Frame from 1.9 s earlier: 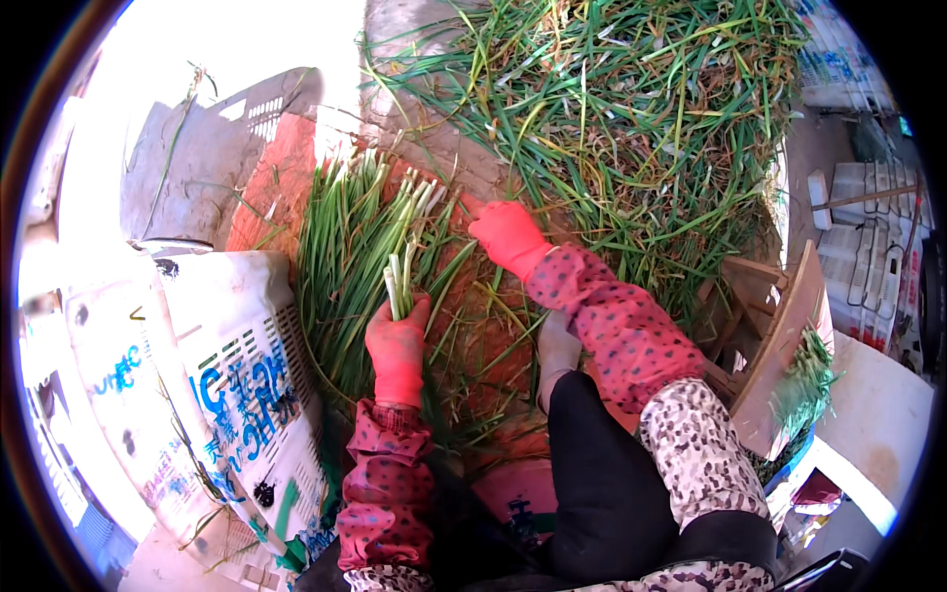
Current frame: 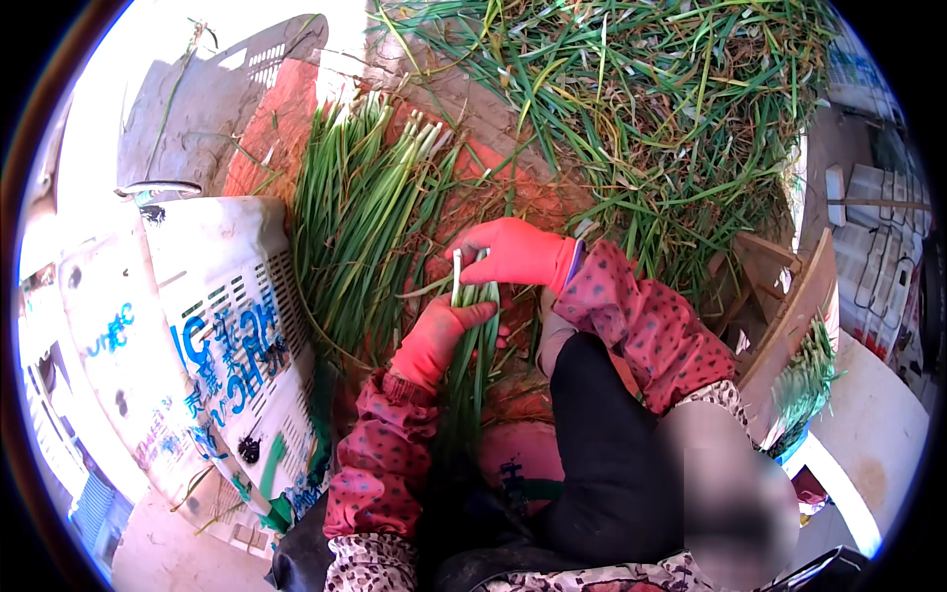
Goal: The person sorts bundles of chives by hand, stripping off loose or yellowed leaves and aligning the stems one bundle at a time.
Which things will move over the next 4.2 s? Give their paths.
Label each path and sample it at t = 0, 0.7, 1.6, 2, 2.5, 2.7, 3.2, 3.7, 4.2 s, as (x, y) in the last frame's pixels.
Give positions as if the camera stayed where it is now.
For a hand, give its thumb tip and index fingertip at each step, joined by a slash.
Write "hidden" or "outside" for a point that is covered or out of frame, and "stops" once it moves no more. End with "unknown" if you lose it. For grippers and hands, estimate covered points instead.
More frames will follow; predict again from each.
bunch of trimmed chives: (473, 333) (423, 333) (353, 331) (363, 227) (414, 210) (387, 202) (420, 279) (448, 320) (393, 325)
single chive stalk: hidden hidden (386, 199) (452, 180) (448, 161) (444, 156) (510, 208) (489, 261) (457, 255)
left hand: (492, 303)/(500, 295) (423, 289)/(436, 280) (357, 285)/(373, 278) (393, 218)/(394, 211) (433, 218)/(435, 210) (411, 206)/(404, 192) (479, 225)/(484, 199) (471, 276)/(474, 259) (400, 271)/(409, 257)
right hand: (468, 278)/(456, 258) (722, 122)/(716, 121) (437, 167)/(428, 156) (522, 156)/(506, 154) (474, 133)/(480, 156) (461, 125)/(463, 143) (595, 137)/(598, 138) (512, 215)/(502, 196) (642, 113)/(644, 97)

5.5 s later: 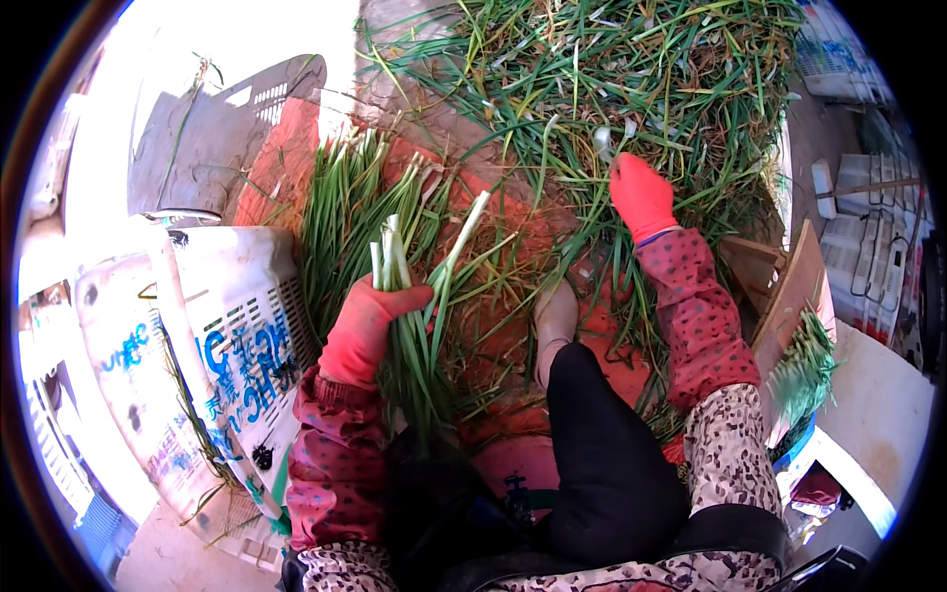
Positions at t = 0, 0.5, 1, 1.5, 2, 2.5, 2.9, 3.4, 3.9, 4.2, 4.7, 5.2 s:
bunch of trimmed chives: (410, 329) (416, 317) (336, 303) (321, 356) (427, 314) (356, 349) (393, 302) (411, 309) (440, 332) (438, 314) (428, 334) (438, 340)
single chive stalk: (444, 281) (470, 288) hidden hidden hidden hidden hidden hidden hidden hidden hidden hidden
single chive stalk: hidden hidden hidden hidden hidden (386, 233) (406, 234) (447, 253) (465, 277) (461, 265) (441, 284) (451, 289)
left hand: (426, 293)/(425, 292) (430, 274)/(431, 258) (276, 244)/(295, 239) (309, 276)/(318, 269) (440, 283)/(434, 280) (356, 289)/(357, 290) (405, 258)/(397, 240) (435, 262)/(432, 262) (453, 286)/(461, 270) (461, 276)/(457, 258) (438, 296)/(443, 277) (452, 300)/(462, 288)
right hand: (602, 178)/(609, 164) (453, 273)/(461, 265) (546, 344)/(545, 328) (507, 274)/(504, 264) (503, 238)/(494, 237) (436, 178)/(435, 177) (433, 203)/(425, 194) (500, 227)/(499, 212) (475, 263)/(461, 250) (475, 253)/(482, 247) (559, 190)/(561, 172) (492, 246)/(502, 242)

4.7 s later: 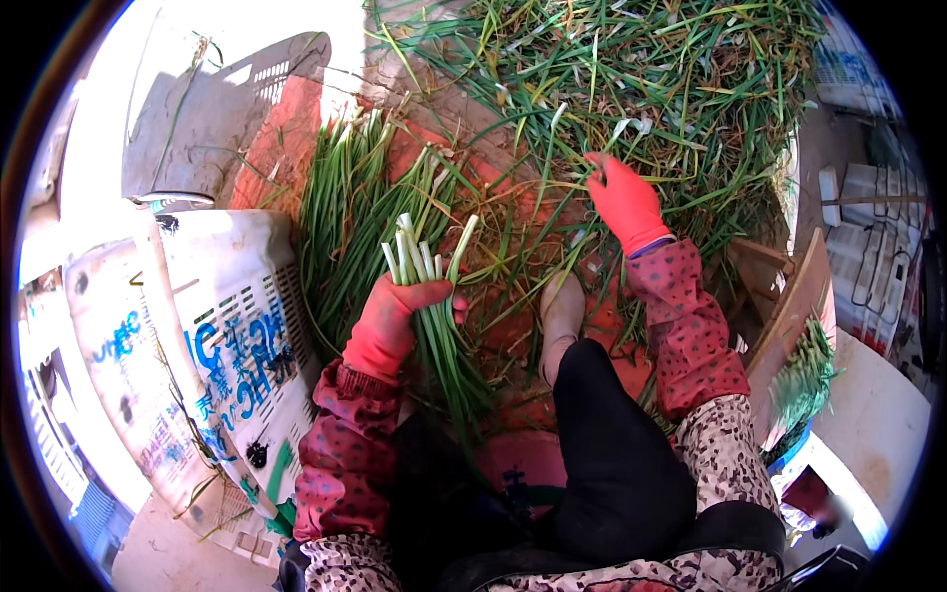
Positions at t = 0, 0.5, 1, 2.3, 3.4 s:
bunch of trimmed chives: (435, 326) (445, 332) (425, 348) (390, 297) (415, 333)
single chive stalk: (451, 274) (460, 279) (436, 298) hidden hidden
pair of chive stalks: hidden hidden hidden (421, 203) (449, 272)
left hand: (448, 286)/(453, 266) (462, 291)/(471, 278) (431, 309)/(437, 298) (409, 252)/(405, 240) (427, 294)/(434, 293)
right hand: (576, 181)/(579, 163) (505, 236)/(515, 232) (527, 177)/(518, 178) (531, 193)/(534, 171) (585, 175)/(574, 177)

